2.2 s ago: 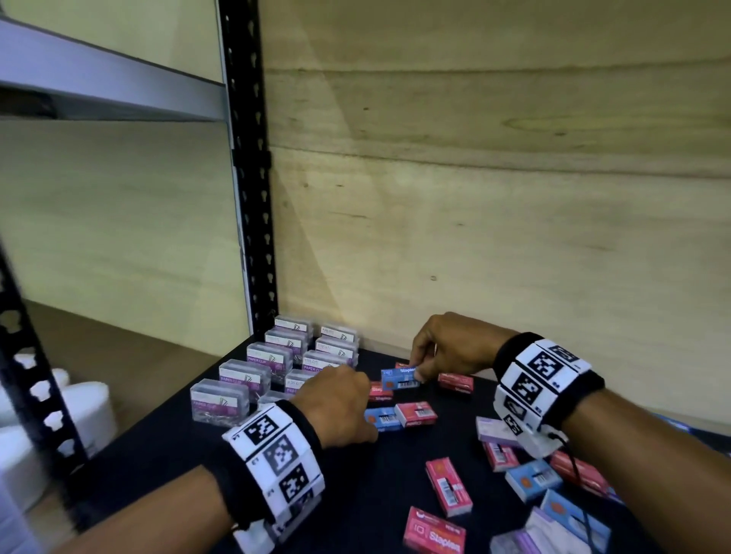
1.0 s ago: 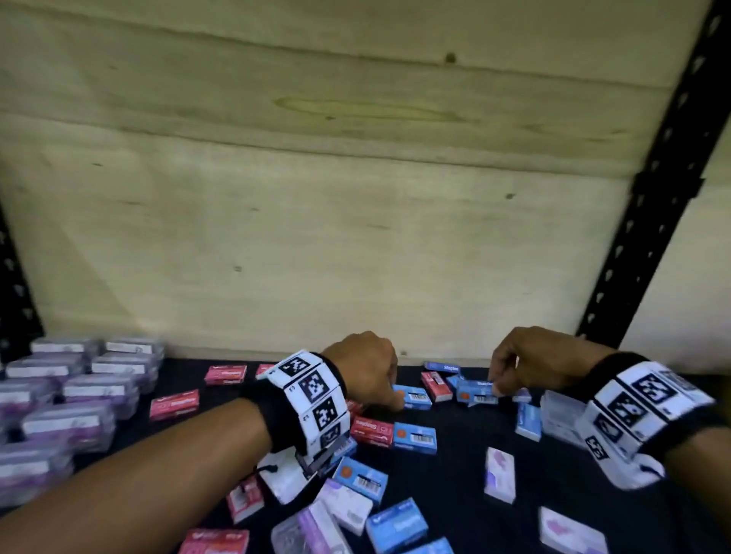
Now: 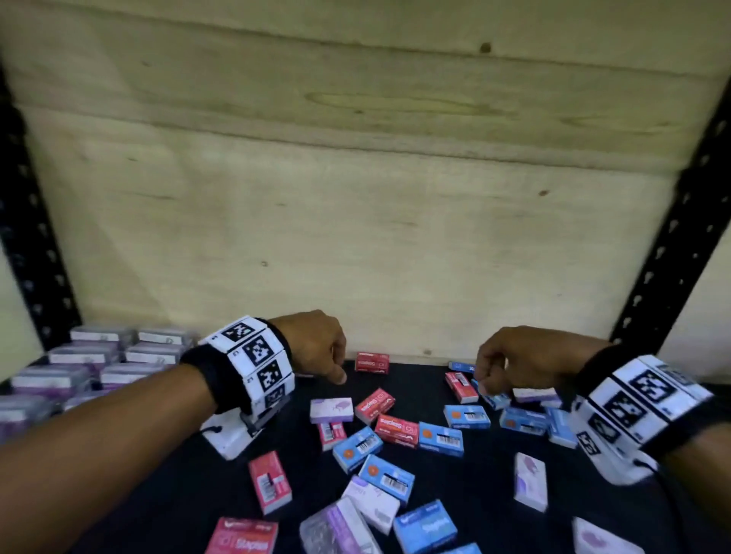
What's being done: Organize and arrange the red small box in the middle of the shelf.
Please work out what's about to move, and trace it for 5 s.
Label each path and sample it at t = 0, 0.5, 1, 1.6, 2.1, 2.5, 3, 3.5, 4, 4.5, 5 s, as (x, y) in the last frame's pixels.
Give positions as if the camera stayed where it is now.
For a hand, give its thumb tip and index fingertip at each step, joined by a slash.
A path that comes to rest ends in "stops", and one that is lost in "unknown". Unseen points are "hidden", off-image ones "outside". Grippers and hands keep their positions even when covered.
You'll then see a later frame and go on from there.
red staple box: (295, 367) (295, 367) (295, 367) (311, 362) (300, 363) (295, 366) (293, 369) (298, 362) (291, 360) stops
red staple box: (203, 395) (203, 395) (203, 395) (203, 395) (203, 395) (203, 395) (203, 395) (203, 395) (203, 395) (202, 395) (219, 395)
red staple box: (244, 415) (244, 415) (244, 415) (244, 415) (244, 415) (244, 415) (244, 415) (244, 415) (244, 415) (246, 417) (278, 388)
left hand: (349, 377)/(339, 366) (237, 342)/(242, 335) (245, 363)/(245, 352) (252, 364)/(261, 354) (252, 364)/(263, 355) (244, 364)/(260, 354) (251, 362)/(265, 352) (236, 354)/(250, 345) (212, 364)/(225, 352) (194, 394)/(199, 383) (204, 395)/(224, 381)
right hand: (479, 390)/(482, 384) (327, 361)/(325, 348) (309, 377)/(302, 360) (312, 366)/(316, 353) (301, 369)/(298, 365) (301, 375)/(300, 365) (302, 371)/(296, 362) (306, 360)/(300, 348) (283, 365)/(279, 353) (266, 426)/(258, 404) (294, 387)/(294, 390)

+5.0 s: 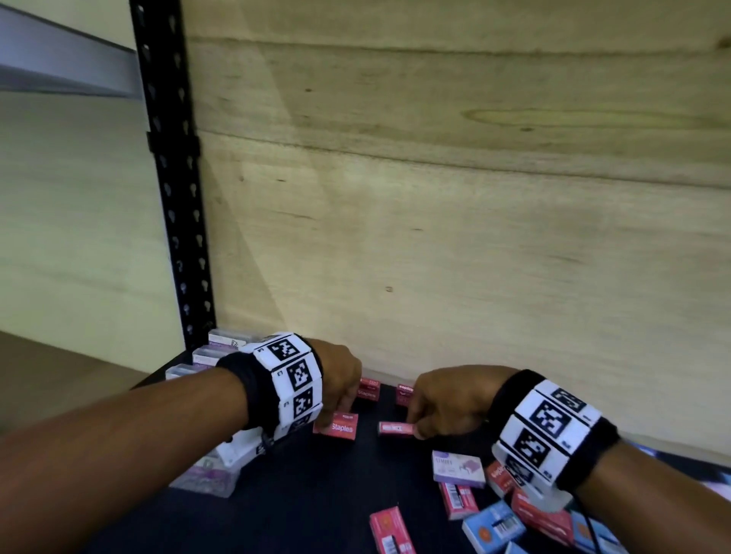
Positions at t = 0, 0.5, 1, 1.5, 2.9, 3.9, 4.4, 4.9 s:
red staple box: (337, 425) (352, 418) (357, 413) stops
red staple box: (397, 430) (409, 423) stops
red staple box: (392, 531) (392, 531) (392, 531) (392, 531) (401, 526) (384, 468) (379, 458) (343, 441)
red staple box: (499, 477) (499, 477) (499, 477) (499, 477) (506, 484) (517, 468) (525, 463) (440, 434)
left hand: (322, 422)/(338, 408) (338, 411)/(347, 396) (352, 397)/(357, 385) (355, 396)/(359, 393) outside/(376, 504) (400, 447)/(413, 439) (376, 456)/(408, 423) (333, 433)/(362, 421)
right hand: (414, 432)/(411, 432) (430, 413)/(433, 429) (432, 408)/(431, 419) (429, 412)/(430, 422) (500, 494)/(500, 475) (524, 462)/(488, 444) (523, 453)/(496, 437) (440, 427)/(430, 413)

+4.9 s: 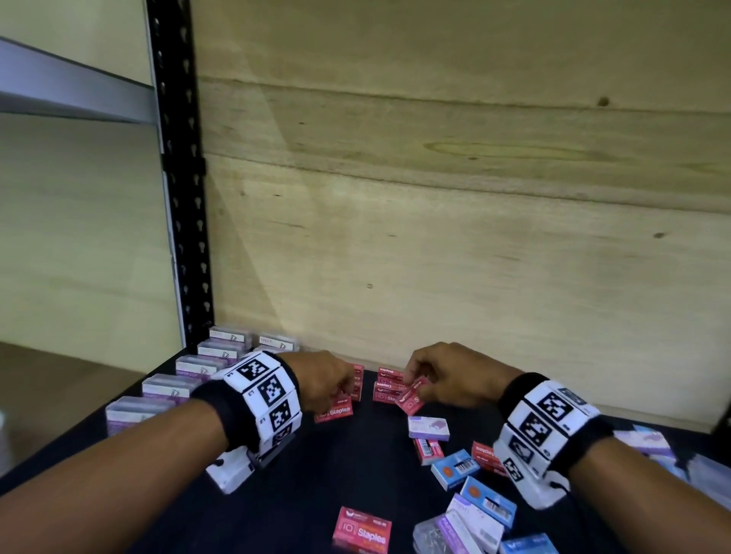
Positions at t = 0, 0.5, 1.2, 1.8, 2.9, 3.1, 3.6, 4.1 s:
red staple box: (412, 395) (384, 409) stops
red staple box: (362, 531) (362, 531) (362, 531) (369, 531) (328, 445) (327, 444) (331, 435) (333, 431)
red staple box: (428, 450) (428, 450) (428, 450) (428, 450) (427, 440) (409, 439) (381, 434) (381, 433)
white and purple small box: (428, 427) (428, 427) (424, 426) (468, 424) hidden hidden hidden hidden
left hand: (327, 402)/(350, 394) (321, 399)/(339, 393) (353, 445)/(356, 424) (356, 547)/(368, 513) (319, 450)/(325, 435) (317, 448)/(321, 426) (318, 442)/(317, 418) (318, 439)/(317, 411)
right hand: (413, 393)/(405, 383) (398, 408)/(388, 398) (427, 434)/(419, 416) (465, 436)/(477, 423) (435, 435)/(446, 449) (419, 433)/(422, 443) (390, 425)/(396, 433) (384, 429)/(397, 431)

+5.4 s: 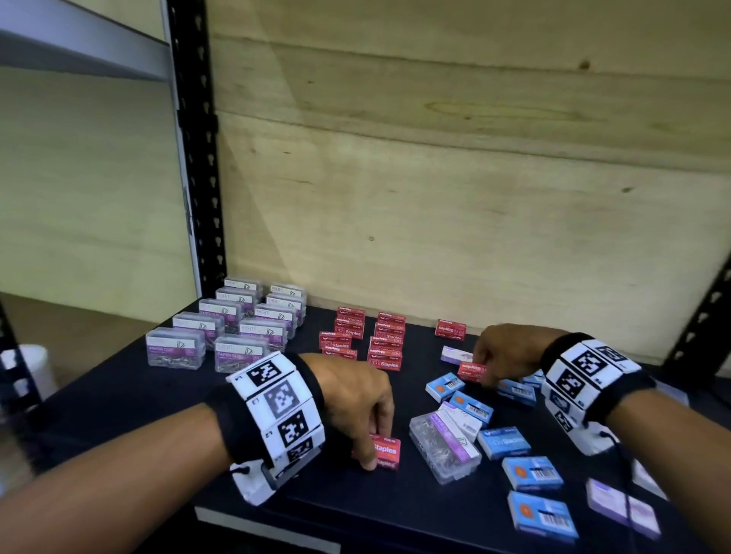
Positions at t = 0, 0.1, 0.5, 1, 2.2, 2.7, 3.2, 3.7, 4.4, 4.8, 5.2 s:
red staple box: (384, 451) (373, 432) (341, 398) (334, 384) (340, 374) stops
red staple box: (473, 371) (472, 363) (427, 371) (386, 378) (379, 379) stops
red staple box: (450, 330) (450, 330) (450, 330) (450, 330) (450, 330) (450, 330) (450, 330) (454, 325) (453, 314) (429, 299) (383, 304)
red staple box: hidden hidden hidden hidden hidden hidden (538, 355) (532, 354) (530, 354) (525, 347) (463, 343)
left hand: (379, 463)/(390, 440) (370, 448)/(379, 426) (339, 418)/(344, 390) (332, 389)/(336, 373) (336, 375)/(341, 361) (327, 374)/(338, 346) (416, 332)/(412, 323) (458, 320)/(463, 312) (452, 313)/(464, 305) (428, 303)/(444, 286) (386, 309)/(415, 293)
right hand: (484, 387)/(483, 380) (483, 375)/(480, 371) (432, 381)/(425, 373) (383, 379)/(387, 374) (382, 390)/(388, 373) (409, 370)/(420, 356) (519, 347)/(515, 345) (525, 355)/(528, 347) (539, 365)/(531, 350) (543, 345)/(513, 341) (456, 337)/(434, 338)

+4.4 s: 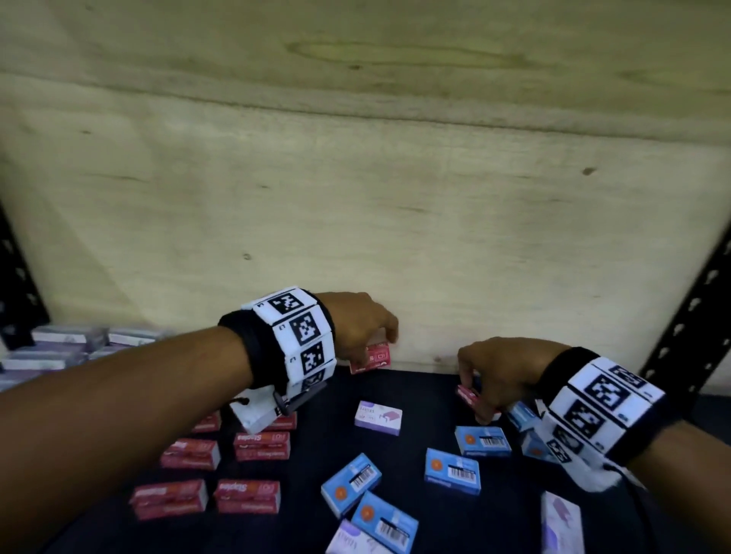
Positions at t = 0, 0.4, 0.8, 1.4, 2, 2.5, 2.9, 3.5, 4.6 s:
red staple box: (370, 356) (320, 355) (223, 391) outside (129, 552) outside stops
red staple box: (474, 401) (464, 402) (363, 434) outside outside stops
clear plastic paper clip case: (639, 473) (639, 473) (639, 473) (639, 473) (639, 473) (639, 473) (639, 473) (639, 473) (652, 455)
left hand: (368, 357)/(386, 340) (316, 363)/(342, 331) (217, 406)/(275, 365) outside/(123, 540) outside/(114, 538) outside/(127, 495) outside outside outside
right hand: (485, 419)/(476, 392) (488, 398)/(449, 394) (351, 427)/(321, 426) outside/(210, 536) outside/(225, 545) (251, 539)/(256, 520) (461, 533)/(457, 499) outside/(645, 527) (619, 450)/(647, 460)

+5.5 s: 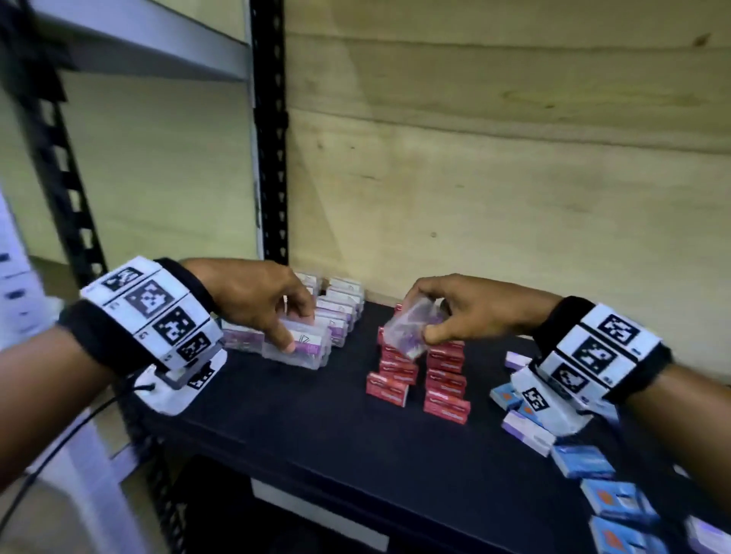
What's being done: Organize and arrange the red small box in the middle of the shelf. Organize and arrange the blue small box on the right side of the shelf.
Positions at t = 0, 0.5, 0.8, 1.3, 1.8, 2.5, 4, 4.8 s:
white and purple small box: (517, 361) (517, 361) (517, 361) (517, 361) (517, 361) (517, 361) (478, 320) (504, 327)
white and purple small box: (529, 432) (529, 432) (529, 432) (529, 432) (529, 432) (529, 432) (522, 429) (577, 408)
clear plastic paper clip case: (297, 344) (224, 361) (222, 355) (222, 352) (235, 350) hidden hidden hidden
clear plastic paper clip case: (412, 326) (316, 365) (293, 367) stops
left hand: (298, 347)/(312, 323) (221, 360)/(244, 341) (218, 353)/(240, 335) (219, 349)/(242, 331) (296, 329)/(314, 312) (507, 353)/(505, 343) (474, 325)/(473, 310) (503, 336)/(500, 319)
right hand: (419, 339)/(408, 317) (309, 368)/(298, 342) (283, 367)/(275, 342) (277, 365)/(272, 335) (370, 350)/(366, 324) (607, 368)/(598, 354) (540, 445)/(502, 400) (582, 418)/(557, 388)

